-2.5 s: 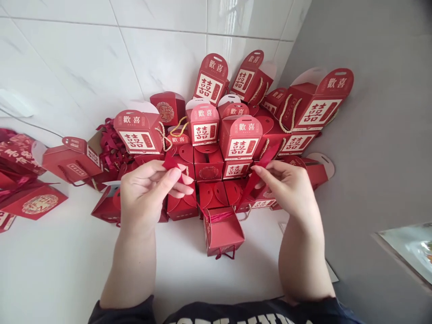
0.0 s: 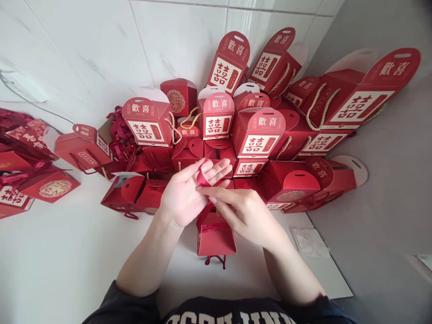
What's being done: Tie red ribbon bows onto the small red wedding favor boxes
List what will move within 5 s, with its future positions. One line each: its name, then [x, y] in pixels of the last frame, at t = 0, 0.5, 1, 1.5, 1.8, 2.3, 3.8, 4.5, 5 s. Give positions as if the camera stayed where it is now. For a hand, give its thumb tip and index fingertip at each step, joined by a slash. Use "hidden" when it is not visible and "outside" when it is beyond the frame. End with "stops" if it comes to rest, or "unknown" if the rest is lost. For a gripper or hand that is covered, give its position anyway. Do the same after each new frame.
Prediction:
red satin ribbon: [205, 193] [203, 194] [203, 193] [201, 193] [198, 209] [202, 229] [213, 202] [216, 204] [218, 204]
left hand: [205, 161]/[206, 171] [203, 161]/[204, 171] [204, 160]/[202, 171] [202, 158]/[200, 170] [195, 154]/[191, 167] [170, 177]/[171, 195] [225, 177]/[218, 164] [226, 176]/[213, 177] [228, 174]/[215, 174]
right hand: [216, 201]/[199, 190] [217, 213]/[199, 208] [220, 212]/[201, 207] [218, 213]/[199, 208] [238, 196]/[232, 203] [259, 223]/[250, 212] [214, 193]/[220, 195] [216, 194]/[237, 212] [216, 196]/[235, 211]

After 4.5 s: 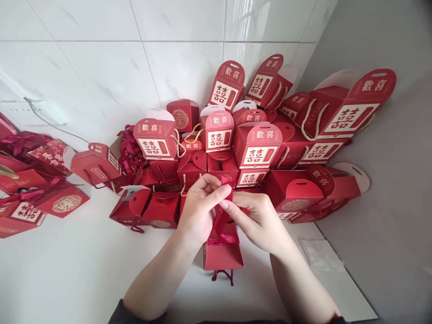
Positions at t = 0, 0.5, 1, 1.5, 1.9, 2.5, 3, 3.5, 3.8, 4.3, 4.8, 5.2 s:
small red favor box: [223, 248] [223, 248] [223, 248] [223, 248] [223, 248] [227, 256] [226, 256] [226, 256] [226, 259] [228, 258] stops
red satin ribbon: [221, 214] [223, 214] [222, 210] [220, 207] [221, 208] [239, 220] [247, 222] [248, 222] [249, 222] [250, 222] [250, 220] [227, 215]
left hand: [229, 187]/[218, 188] [231, 185]/[219, 185] [225, 182]/[218, 186] [218, 176]/[217, 183] [219, 178]/[220, 187] [217, 265]/[243, 208] [221, 281]/[245, 243] [232, 271]/[240, 240] [225, 265]/[237, 239] [228, 251]/[234, 250] [232, 258]/[234, 252] [233, 257]/[233, 252]
right hand: [221, 204]/[242, 222] [221, 206]/[240, 221] [225, 209]/[223, 210] [226, 205]/[223, 202] [227, 206]/[225, 211] [248, 204]/[253, 225] [262, 202]/[263, 226] [262, 199]/[259, 217] [263, 199]/[274, 228] [264, 201]/[280, 230] [264, 196]/[284, 227] [246, 206]/[243, 210]

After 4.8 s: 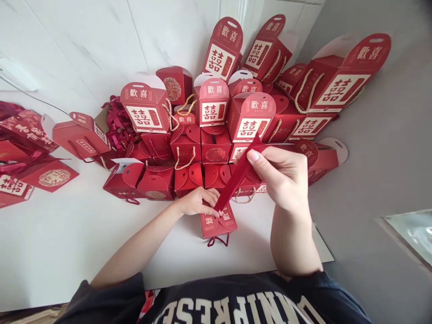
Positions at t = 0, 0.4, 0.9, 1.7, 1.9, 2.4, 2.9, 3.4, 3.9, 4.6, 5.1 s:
small red favor box: [218, 221] [219, 221] [218, 222] [220, 221] [220, 222] [221, 217] [220, 210] [216, 224] [214, 222] stops
red satin ribbon: [237, 176] [217, 185] [215, 188] [245, 198] [244, 207] [205, 211] [229, 206] [205, 216] [198, 224] [220, 224] [219, 224]
left hand: [220, 219]/[223, 215] [221, 219]/[222, 216] [220, 217]/[221, 215] [222, 217]/[212, 217] [223, 214]/[222, 216] [223, 209]/[219, 214] [220, 216]/[214, 219] [219, 219]/[208, 219] [214, 216]/[214, 217] [208, 208]/[210, 210] [209, 209]/[208, 215]
right hand: [250, 152]/[266, 181] [235, 174]/[232, 179] [218, 207]/[216, 206] [270, 198]/[273, 198] [271, 206]/[280, 208] [173, 238]/[174, 245] [194, 231]/[193, 228] [221, 211]/[227, 213] [223, 229]/[223, 228] [221, 207]/[213, 205] [222, 209]/[216, 204]

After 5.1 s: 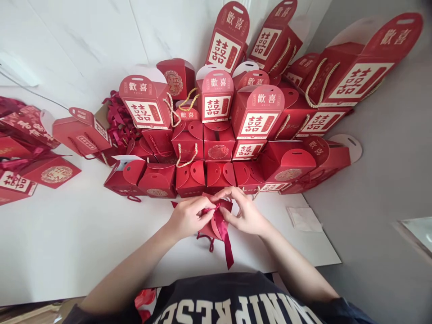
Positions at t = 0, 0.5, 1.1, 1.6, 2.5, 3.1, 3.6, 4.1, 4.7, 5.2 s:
small red favor box: [214, 222] [215, 220] [218, 219] [217, 220] [216, 221] [214, 220] [212, 223] [213, 238] [224, 224] [225, 222]
red satin ribbon: [221, 223] [223, 223] [231, 203] [220, 209] [216, 212] [216, 213] [215, 216] [213, 233] [223, 215] [221, 206]
left hand: [211, 208]/[210, 214] [212, 209]/[210, 216] [212, 209]/[210, 216] [212, 209]/[211, 215] [211, 214]/[213, 206] [204, 214]/[200, 210] [203, 219]/[189, 225] [177, 246]/[179, 243] [209, 231]/[206, 233] [220, 204]/[223, 208]
right hand: [225, 208]/[218, 203] [227, 203]/[224, 199] [267, 203]/[259, 192] [224, 214]/[229, 214] [225, 213]/[225, 207] [233, 211]/[235, 206] [231, 213]/[243, 218] [241, 231]/[240, 236] [242, 202]/[241, 208] [243, 202]/[239, 209]

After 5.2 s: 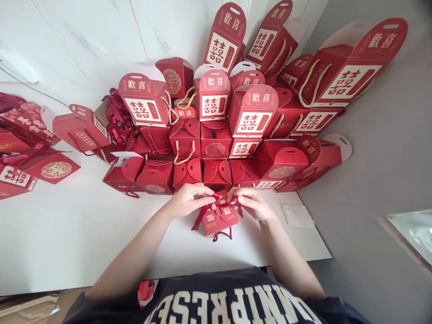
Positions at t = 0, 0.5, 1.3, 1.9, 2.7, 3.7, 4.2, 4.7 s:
small red favor box: [219, 217] [211, 213] [210, 213] [208, 209] [213, 217] [215, 212] stops
red satin ribbon: [217, 202] [215, 202] [212, 203] [207, 204] [215, 209] [211, 204] stops
left hand: [216, 199]/[218, 203] [211, 201]/[212, 207] [214, 204]/[215, 201] [199, 206]/[192, 211] [209, 218]/[209, 218] [216, 206]/[217, 202] [216, 203]/[212, 200] [214, 201]/[208, 201]
right hand: [238, 198]/[234, 205] [225, 198]/[226, 205] [226, 208]/[218, 203] [224, 199]/[232, 209] [226, 201]/[230, 210] [218, 203]/[211, 203] [218, 196]/[217, 199] [219, 202]/[218, 202]

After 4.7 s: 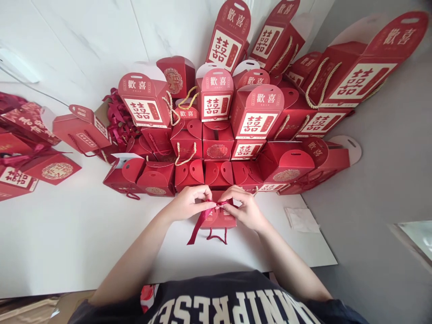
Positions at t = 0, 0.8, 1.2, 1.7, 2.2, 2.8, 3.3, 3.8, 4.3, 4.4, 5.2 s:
red satin ribbon: [215, 206] [217, 206] [219, 205] [223, 210] [225, 216] [215, 211] [218, 210] stops
left hand: [216, 205]/[210, 204] [217, 210]/[213, 203] [215, 205]/[221, 204] [211, 202]/[215, 207] [212, 207]/[213, 211] [213, 210]/[201, 206] [208, 205]/[205, 210] [206, 206]/[203, 211] [203, 208]/[201, 212] [202, 209]/[200, 212] [203, 211]/[210, 208]
right hand: [221, 206]/[220, 205] [224, 210]/[220, 209] [227, 201]/[222, 202] [223, 200]/[214, 202] [221, 208]/[216, 206] [223, 207]/[221, 207] [226, 209]/[225, 208] [232, 207]/[233, 210] [239, 210]/[239, 209] [242, 210]/[242, 209] [233, 204]/[231, 206]

